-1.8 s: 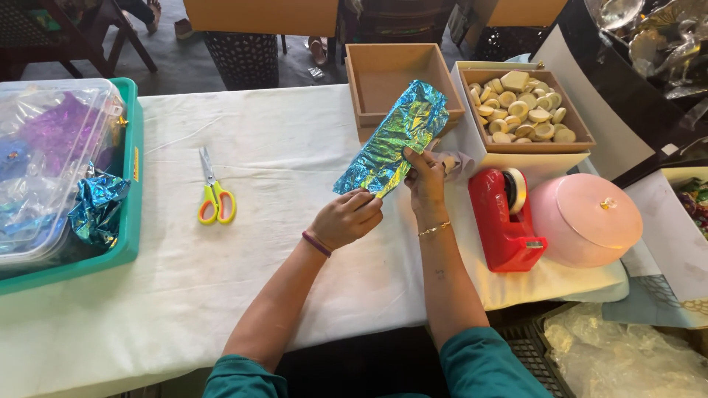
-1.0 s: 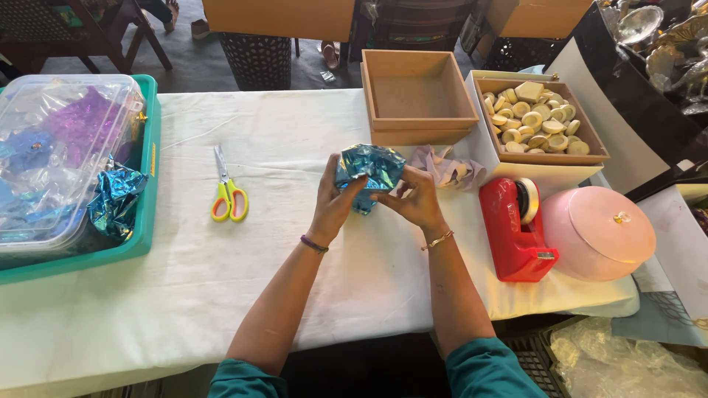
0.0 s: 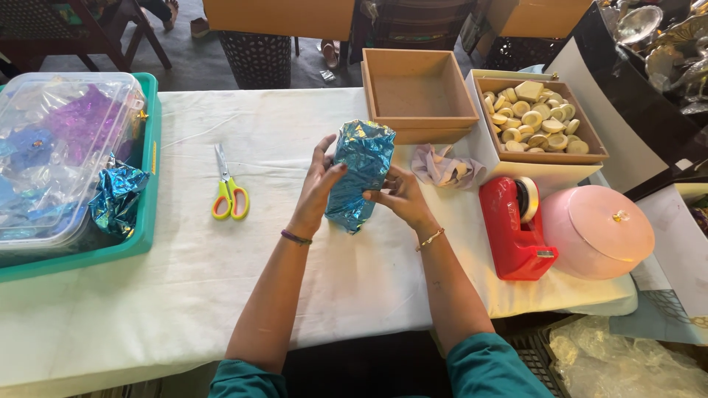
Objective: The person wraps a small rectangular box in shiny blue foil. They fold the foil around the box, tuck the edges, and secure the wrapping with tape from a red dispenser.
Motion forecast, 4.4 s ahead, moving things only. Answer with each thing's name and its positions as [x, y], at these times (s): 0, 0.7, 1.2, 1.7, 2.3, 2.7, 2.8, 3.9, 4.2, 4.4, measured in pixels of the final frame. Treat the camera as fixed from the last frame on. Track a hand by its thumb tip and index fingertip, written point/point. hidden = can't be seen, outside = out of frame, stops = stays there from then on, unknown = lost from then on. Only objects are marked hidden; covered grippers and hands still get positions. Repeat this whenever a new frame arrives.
small box wrapped in shiny blue foil: [360, 175] [353, 181] [347, 184] [343, 186] [344, 184] [352, 184] [351, 185] [348, 192] [349, 185] [351, 184]
left hand: [342, 163]/[333, 135] [350, 167]/[347, 157] [350, 184]/[335, 146] [327, 121]/[304, 100] [338, 153]/[300, 127] [338, 178]/[317, 143] [334, 175]/[313, 140] [344, 173]/[334, 146] stops
right hand: [364, 196]/[366, 171] [363, 177]/[360, 160] [357, 180]/[354, 168] [354, 181]/[352, 171] [355, 181]/[353, 168] [357, 180]/[355, 169] [357, 179]/[355, 168] [356, 156]/[326, 146] [353, 134]/[351, 131] [358, 150]/[382, 107]

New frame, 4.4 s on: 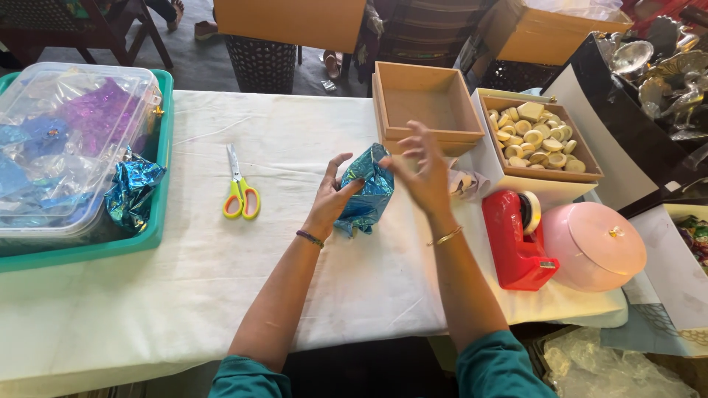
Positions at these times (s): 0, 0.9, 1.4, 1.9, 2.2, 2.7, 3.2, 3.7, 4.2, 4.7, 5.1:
left hand: [362, 181]/[351, 154] [365, 182]/[351, 154] [365, 182]/[348, 153] [365, 181]/[349, 153] [365, 181]/[348, 154] [366, 182]/[363, 161] [365, 184]/[360, 149] [380, 158]/[374, 158] [367, 182]/[374, 174] [367, 194]/[372, 186] [366, 196]/[375, 172]
right hand: [380, 160]/[406, 121] [392, 145]/[430, 113] [377, 187]/[406, 161] [375, 175]/[386, 178] [378, 178]/[386, 176] [377, 184]/[384, 151] [373, 180]/[376, 162] [372, 179]/[375, 164] [374, 182]/[379, 163] [373, 205]/[372, 179] [376, 196]/[376, 187]

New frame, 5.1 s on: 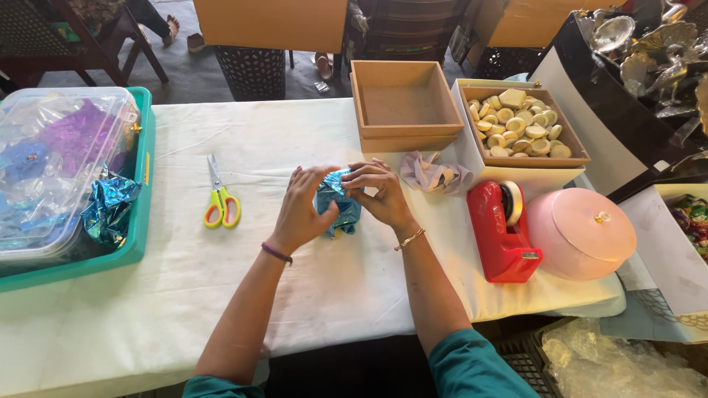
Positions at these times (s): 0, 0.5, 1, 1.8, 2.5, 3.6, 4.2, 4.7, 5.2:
left hand: [331, 196]/[337, 171] [330, 195]/[335, 189] [339, 196]/[332, 170] [329, 171]/[320, 159] [335, 176]/[332, 158] [331, 161]/[327, 155] [334, 175]/[336, 168] [340, 195]/[346, 184] [344, 203]/[341, 192]
right hand: [344, 195]/[343, 186] [347, 196]/[344, 188] [348, 199]/[346, 190] [336, 202]/[353, 188] [344, 187]/[360, 151] [340, 190]/[349, 159] [341, 188]/[349, 159] [349, 190]/[346, 179] [352, 192]/[349, 182]

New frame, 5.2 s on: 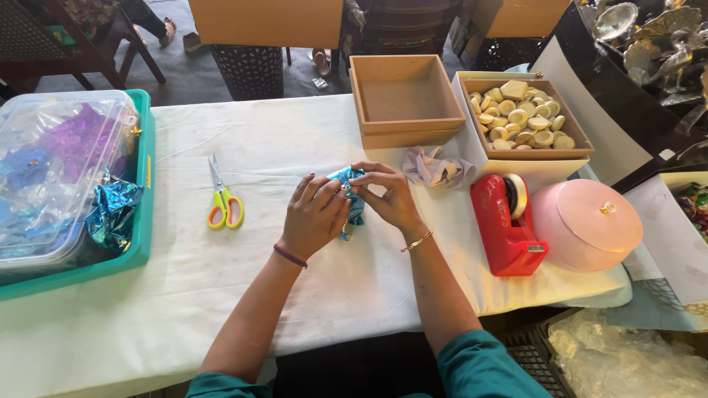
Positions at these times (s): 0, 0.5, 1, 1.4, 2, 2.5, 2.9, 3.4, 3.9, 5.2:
small box wrapped in shiny blue foil: [347, 198] [345, 192] [344, 194] [342, 191] [340, 194] [339, 194] [340, 193] [342, 194] [340, 193] [350, 165]
piece of clear tape: hidden hidden [539, 225] [537, 250] [399, 230] [352, 189] [346, 188] [349, 193] [349, 194] hidden
left hand: [347, 202]/[344, 191] [350, 206]/[342, 191] [346, 204]/[342, 191] [344, 204]/[341, 188] [339, 213]/[340, 189] [341, 214]/[336, 191] [342, 214]/[338, 193] [339, 213]/[342, 189] [338, 212]/[341, 189] [314, 187]/[315, 172]
right hand: [354, 191]/[352, 180] [545, 224]/[551, 224] [544, 230]/[543, 234] [540, 248]/[561, 243] [403, 236]/[403, 231] [354, 185]/[374, 165] [349, 183]/[369, 168] [354, 189]/[371, 182] [356, 195]/[378, 198] [353, 177]/[364, 150]

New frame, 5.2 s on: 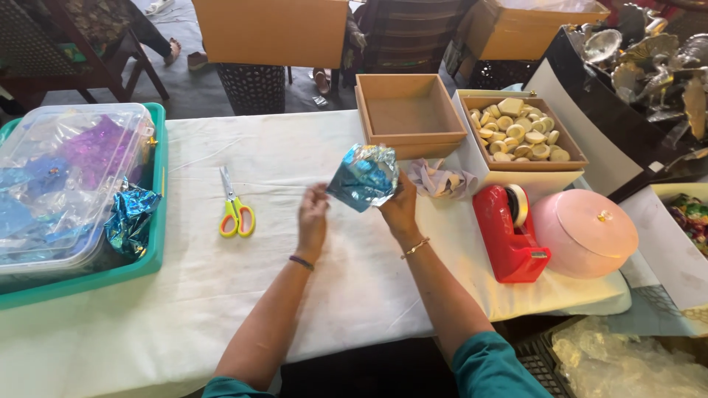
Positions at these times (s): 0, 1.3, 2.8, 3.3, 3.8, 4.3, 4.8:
small box wrapped in shiny blue foil: [364, 178] [360, 201] [363, 188] [362, 193] [367, 195] [365, 198] [362, 198]
left hand: [326, 198]/[328, 184] [355, 204]/[343, 194] [370, 189]/[332, 142] [362, 191]/[352, 170] [364, 191]/[349, 170] [326, 186]/[351, 165] [333, 182]/[357, 175]
right hand: [366, 189]/[378, 164] [359, 217]/[366, 183] [366, 206]/[367, 185] [366, 210]/[367, 188] [369, 195]/[376, 164] [371, 193]/[375, 170] [367, 195]/[373, 172]

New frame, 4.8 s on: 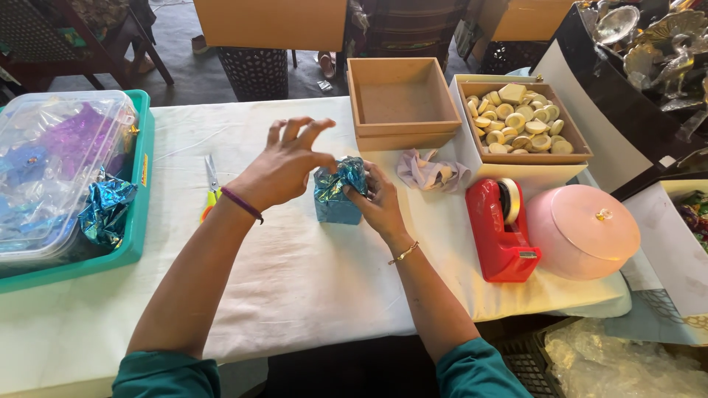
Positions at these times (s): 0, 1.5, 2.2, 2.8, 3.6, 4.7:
left hand: [305, 175]/[330, 168] [335, 186]/[319, 153] [331, 186]/[306, 152] [331, 186]/[309, 153] [324, 173]/[318, 152] [328, 196]/[324, 193]
right hand: [344, 188]/[351, 164] [386, 167]/[362, 149] [335, 189]/[369, 140] [344, 177]/[368, 141] [336, 175]/[351, 159] [341, 177]/[353, 165]

